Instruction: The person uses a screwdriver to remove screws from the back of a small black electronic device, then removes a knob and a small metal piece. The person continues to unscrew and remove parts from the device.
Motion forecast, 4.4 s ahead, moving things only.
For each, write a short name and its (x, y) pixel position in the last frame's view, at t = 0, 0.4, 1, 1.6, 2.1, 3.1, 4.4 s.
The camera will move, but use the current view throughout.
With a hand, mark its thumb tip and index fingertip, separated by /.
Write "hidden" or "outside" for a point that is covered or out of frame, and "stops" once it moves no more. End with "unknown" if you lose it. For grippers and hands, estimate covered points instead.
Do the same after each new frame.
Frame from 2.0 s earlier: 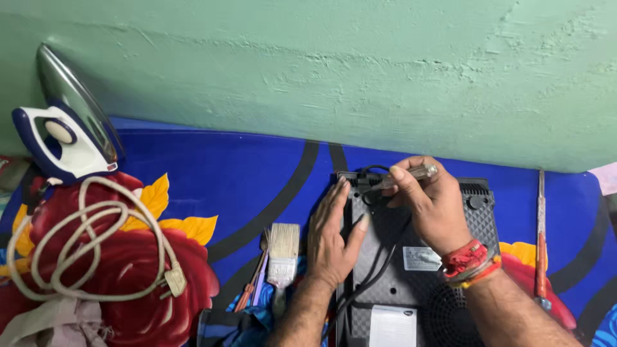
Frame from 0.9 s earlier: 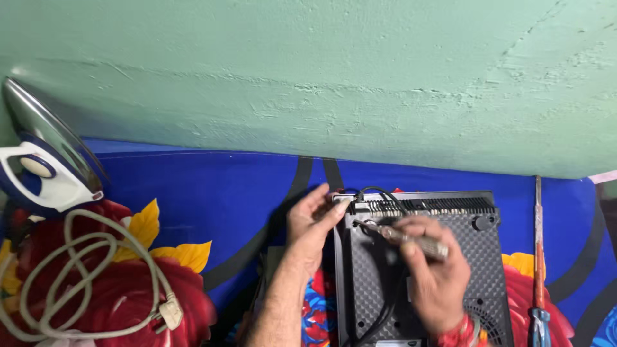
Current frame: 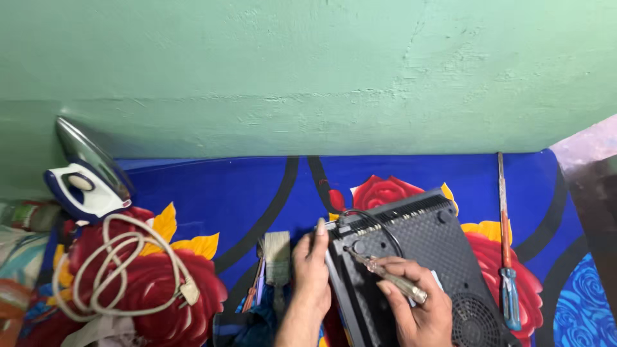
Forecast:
black induction cooktop: (415, 281) (397, 283) (399, 303) (390, 268) (382, 249) (448, 323) outside
clear-handled tester screwdriver: (389, 276) (374, 315) outside (366, 334) outside outside outside
left hand: (320, 226)/(332, 228) (275, 263)/(281, 245) (268, 288)/(277, 266) (265, 262)/(267, 238) (266, 266)/(262, 237) outside/(326, 316) outside
right hand: (383, 282)/(390, 269) (369, 329)/(378, 306) outside/(362, 343) (348, 342)/(368, 324) (363, 342)/(374, 325) outside outside

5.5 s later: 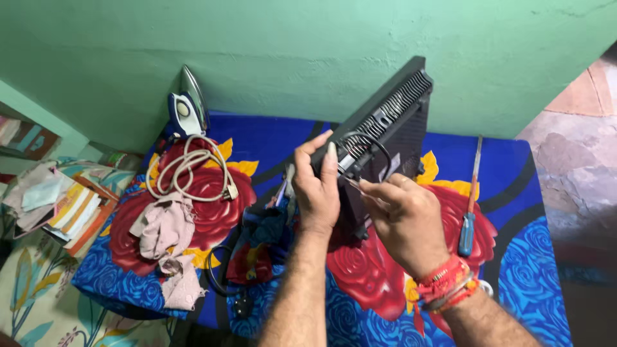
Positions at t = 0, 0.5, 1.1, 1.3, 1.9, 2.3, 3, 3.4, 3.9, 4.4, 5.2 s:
black induction cooktop: (378, 149) (379, 144) (382, 146) (378, 147) (371, 143) (364, 155) (351, 156) (350, 151) (349, 149) (345, 146) (344, 146)
clear-handled tester screwdriver: (359, 187) (359, 184) (369, 196) (359, 189) (368, 187) (371, 183) (338, 179) (326, 169) (310, 164) (306, 163) (305, 161)
left hand: (332, 149)/(324, 137) (332, 149)/(324, 135) (335, 152)/(328, 138) (334, 153)/(326, 138) (318, 137)/(312, 128) (289, 143)/(287, 137) (269, 161)/(269, 154) (272, 152)/(273, 146) stops
right hand: (364, 196)/(364, 186) (365, 191)/(368, 185) (371, 197)/(366, 193) (365, 194)/(362, 201) (372, 195)/(377, 181) (372, 193)/(375, 180) (336, 183)/(337, 171) (327, 173)/(332, 160) (305, 173)/(310, 154) (302, 170)/(306, 153) (297, 166)/(303, 153)

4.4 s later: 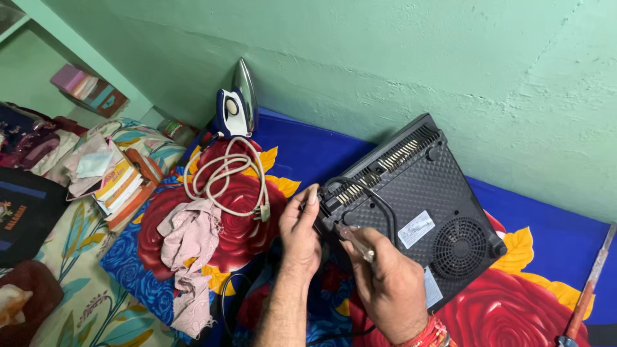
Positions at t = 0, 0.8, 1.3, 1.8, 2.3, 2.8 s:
clear-handled tester screwdriver: (356, 243) (355, 242) (351, 240) (353, 242) (347, 235) (341, 230)
right hand: (349, 250)/(359, 232) (344, 243)/(356, 232) (344, 243)/(355, 229) (347, 248)/(363, 230) (347, 243)/(355, 233) (342, 235)/(349, 207)

